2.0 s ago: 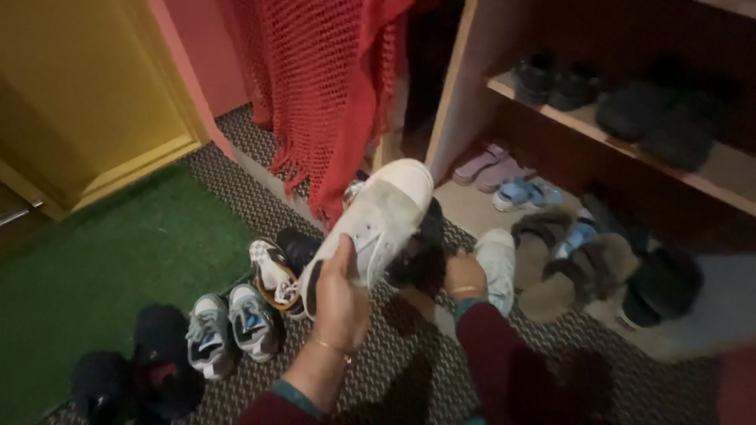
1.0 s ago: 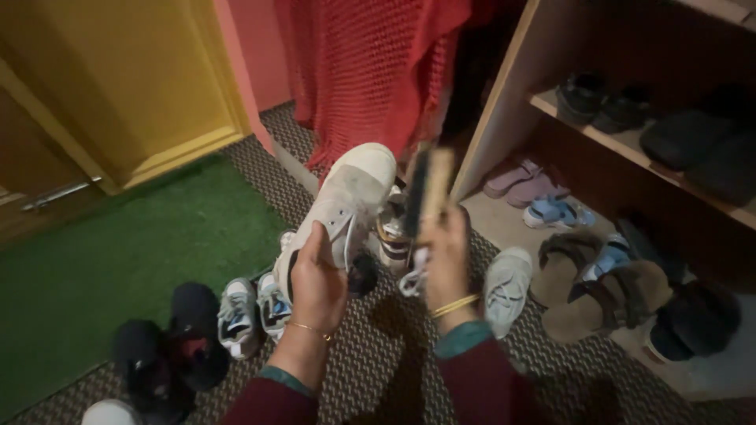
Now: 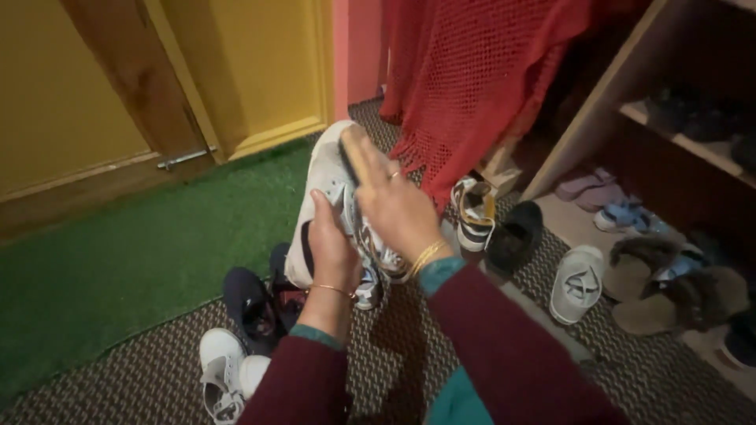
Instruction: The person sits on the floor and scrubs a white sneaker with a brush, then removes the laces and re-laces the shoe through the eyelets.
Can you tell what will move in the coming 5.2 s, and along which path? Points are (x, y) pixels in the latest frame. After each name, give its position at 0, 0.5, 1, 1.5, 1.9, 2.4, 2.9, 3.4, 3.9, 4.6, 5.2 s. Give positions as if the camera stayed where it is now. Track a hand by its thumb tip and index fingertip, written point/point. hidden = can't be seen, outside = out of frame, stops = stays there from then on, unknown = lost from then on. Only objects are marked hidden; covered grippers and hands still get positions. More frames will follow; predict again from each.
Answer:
white canvas sneaker: (325, 195) (322, 199) (344, 196) (345, 192) (339, 195) (351, 183) (361, 175) (354, 175) (333, 177) (371, 192) (358, 192)
wooden shoe brush: (361, 163) (330, 156) (395, 119) (342, 178) (369, 140) (366, 166) (416, 124) (396, 153) (350, 223) (436, 133) (386, 168)
white shoelace: (384, 257) hidden hidden hidden hidden hidden hidden hidden hidden (512, 220) (478, 233)
left hand: (314, 194)/(348, 182) (346, 204)/(360, 222) (373, 221)/(373, 226) (374, 221)/(377, 227) (365, 224)/(370, 233) (374, 218)/(376, 188) (356, 193)/(364, 186) (279, 166)/(360, 146) (255, 182)/(335, 162) (326, 171)/(388, 164) (327, 179)/(377, 164)
right hand: (359, 184)/(376, 128) (352, 184)/(350, 140) (382, 166)/(386, 121) (374, 186)/(366, 149) (381, 180)/(397, 156) (380, 194)/(370, 151) (401, 171)/(404, 127) (382, 198)/(382, 157) (364, 237)/(359, 196) (411, 177)/(424, 131) (391, 200)/(392, 160)

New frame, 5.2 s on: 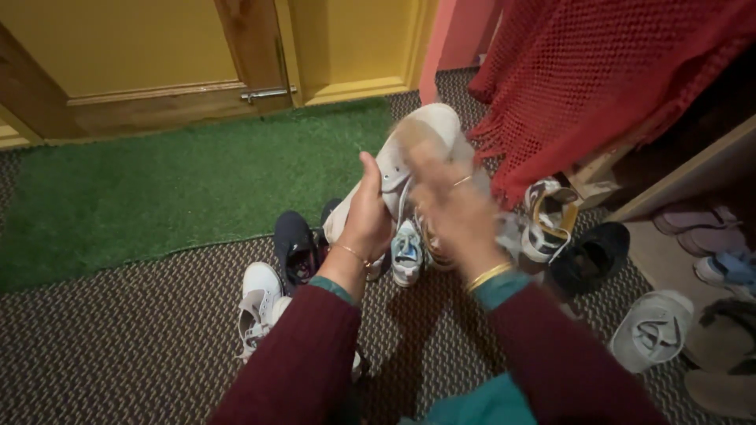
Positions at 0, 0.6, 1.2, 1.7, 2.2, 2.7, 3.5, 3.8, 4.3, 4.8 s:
white canvas sneaker: (392, 171) (375, 172) (373, 181) (366, 173) (354, 192) (375, 188) (371, 183) (380, 173) (382, 144) (401, 143)
wooden shoe brush: (425, 151) (474, 116) (346, 217) (355, 203) (393, 178) (463, 137) (384, 186) (492, 132) (457, 138) (384, 187)
white shoelace: (508, 230) (462, 204) (476, 194) (459, 224) (445, 251) (480, 242) (483, 228) (484, 223) (476, 200) (468, 179)
left hand: (365, 153)/(416, 146) (399, 183)/(405, 179) (413, 197)/(413, 185) (406, 202)/(401, 182) (398, 194)/(399, 192) (411, 196)/(415, 167) (412, 207)/(420, 195) (399, 202)/(399, 213) (362, 151)/(384, 133) (326, 153)/(402, 151)
right hand: (425, 184)/(433, 144) (456, 161)/(474, 125) (406, 215)/(378, 178) (404, 208)/(367, 183) (421, 197)/(394, 164) (446, 164)/(447, 119) (427, 215)/(417, 178) (471, 156)/(489, 107) (454, 170)/(468, 128) (432, 187)/(420, 153)

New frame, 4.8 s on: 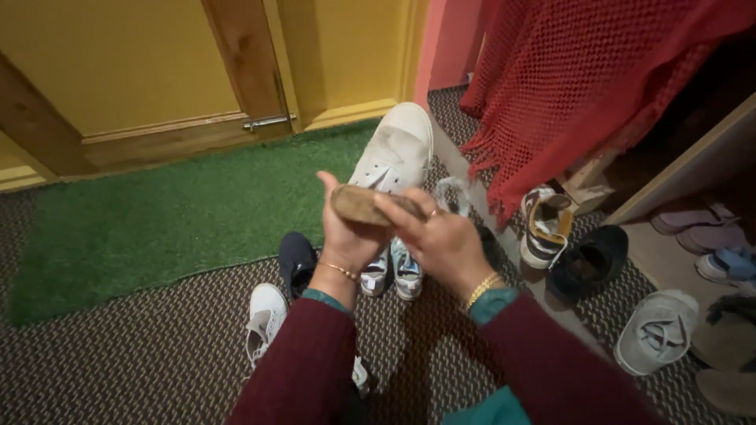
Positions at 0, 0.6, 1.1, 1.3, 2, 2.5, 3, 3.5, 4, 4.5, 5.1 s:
white canvas sneaker: (387, 165) (404, 177) (376, 158) (399, 162) (388, 173) (375, 175) (368, 169) (382, 157) (349, 129) (376, 147) (399, 175)
wooden shoe brush: (373, 207) (473, 134) (386, 192) (377, 204) (416, 159) (403, 173) (402, 186) (438, 145) (417, 172) (434, 152) (472, 122)
white shoelace: (451, 195) (490, 269) (420, 312) (419, 301) (416, 266) (433, 269) (426, 253) (420, 236) (415, 242) (410, 247) (448, 256)
left hand: (318, 178)/(390, 172) (329, 166)/(409, 157) (323, 169)/(385, 150) (323, 166)/(399, 155) (324, 165)/(405, 152) (304, 164)/(389, 148) (361, 170)/(378, 151) (354, 162)/(375, 140) (321, 153)/(344, 126) (344, 161)/(371, 140) (381, 181)/(410, 179)
right hand: (419, 204)/(405, 174) (464, 167)/(479, 137) (394, 220)/(400, 178) (382, 222)/(388, 171) (404, 218)/(405, 194) (396, 218)/(396, 174) (414, 216)/(442, 172) (406, 180)/(444, 145) (406, 209)/(438, 174) (417, 186)/(461, 153) (443, 167)/(483, 135)

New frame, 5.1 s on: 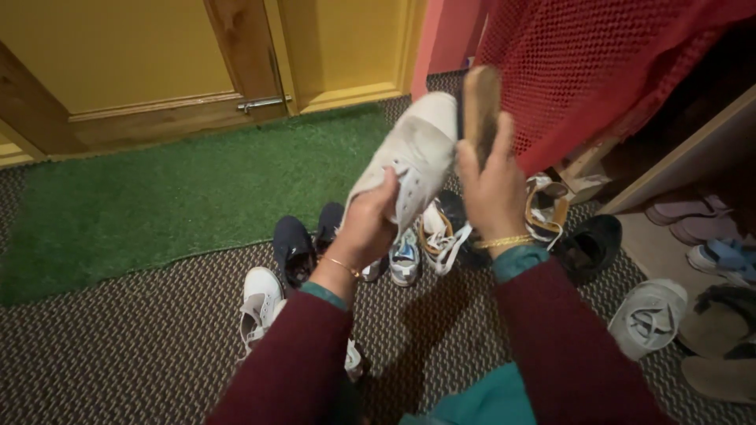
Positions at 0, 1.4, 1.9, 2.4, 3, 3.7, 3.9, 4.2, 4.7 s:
white canvas sneaker: (404, 165) (378, 191) (388, 197) (313, 211) (297, 239) (287, 241) (301, 247) (316, 228) (283, 213)
wooden shoe brush: (480, 112) (320, 221) (295, 240) (463, 188) (491, 199) hidden hidden hidden (527, 359)
white shoelace: (451, 248) hidden (469, 249) (482, 221) (480, 250) (445, 238) (425, 196) (380, 237) (373, 234)
left hand: (385, 171)/(414, 169) (413, 205)/(414, 196) (420, 209)/(420, 190) (335, 219)/(336, 212) (318, 244)/(315, 210) (299, 250)/(301, 234) (308, 233)/(318, 226) (309, 212)/(325, 210) (265, 210)/(283, 197)
right hand: (449, 158)/(490, 126) (380, 227)/(361, 183) (363, 235)/(326, 206) (475, 198)/(483, 176) (506, 202)/(495, 211) (468, 207)/(457, 208) (440, 157)/(430, 154) (389, 169)/(375, 153) (367, 170)/(352, 182)

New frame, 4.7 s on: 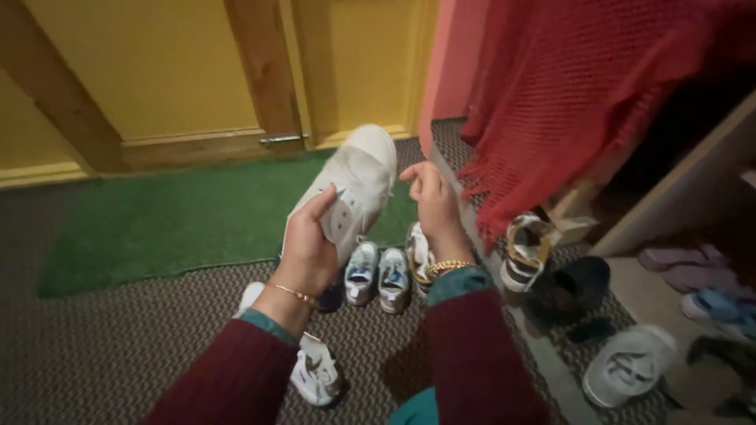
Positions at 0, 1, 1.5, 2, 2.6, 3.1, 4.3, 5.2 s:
white canvas sneaker: (345, 195) (384, 179) (376, 175) (364, 173) (358, 176) (353, 176) (346, 176) (329, 189)
white shoelace: (425, 226) (412, 219) (398, 210) (380, 208) (378, 198) (372, 204) (305, 224) (420, 226)
left hand: (331, 190)/(347, 181) (383, 193)/(394, 178) (381, 190)/(389, 175) (377, 188)/(383, 174) (386, 202)/(394, 211) (364, 190)/(378, 203) (371, 200)/(381, 209) (354, 200)/(359, 191)
right hand: (426, 165)/(409, 176) (413, 185)/(412, 174) (405, 187)/(414, 171) (390, 185)/(393, 169) (382, 192)/(378, 178) (377, 192)/(373, 181) (272, 338)/(259, 330) (470, 138)/(468, 130)

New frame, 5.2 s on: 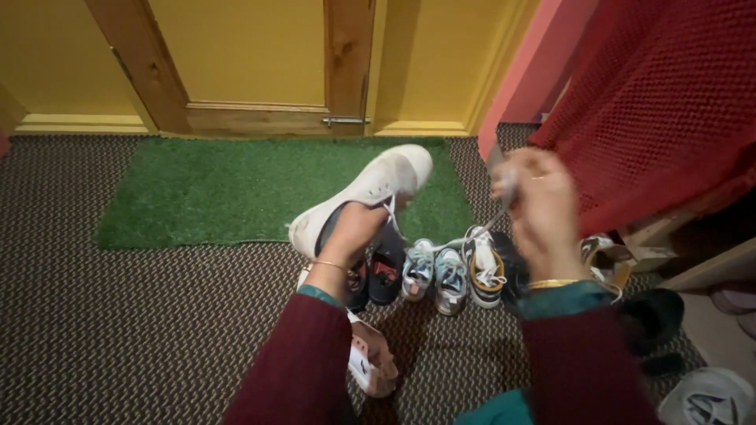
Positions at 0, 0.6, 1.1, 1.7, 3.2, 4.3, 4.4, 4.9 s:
white canvas sneaker: (364, 198) (384, 187) (399, 191) (400, 189) (401, 198) (391, 207) (390, 212) (389, 218)
white shoelace: (455, 240) (412, 232) (417, 233) (422, 198) (432, 226) (413, 231) (414, 233) (420, 232)
left hand: (387, 211)/(392, 202) (397, 201)/(406, 206) (405, 203)/(424, 212) (407, 210)/(428, 209) (413, 211)/(425, 214) (402, 206)/(415, 215) (405, 209)/(416, 211) (407, 220)/(409, 215)
right hand: (510, 158)/(508, 151) (406, 207)/(415, 201) (417, 196)/(431, 187) (418, 196)/(429, 192) (434, 190)/(430, 177) (427, 195)/(423, 185) (428, 198)/(428, 186) (434, 209)/(432, 204)

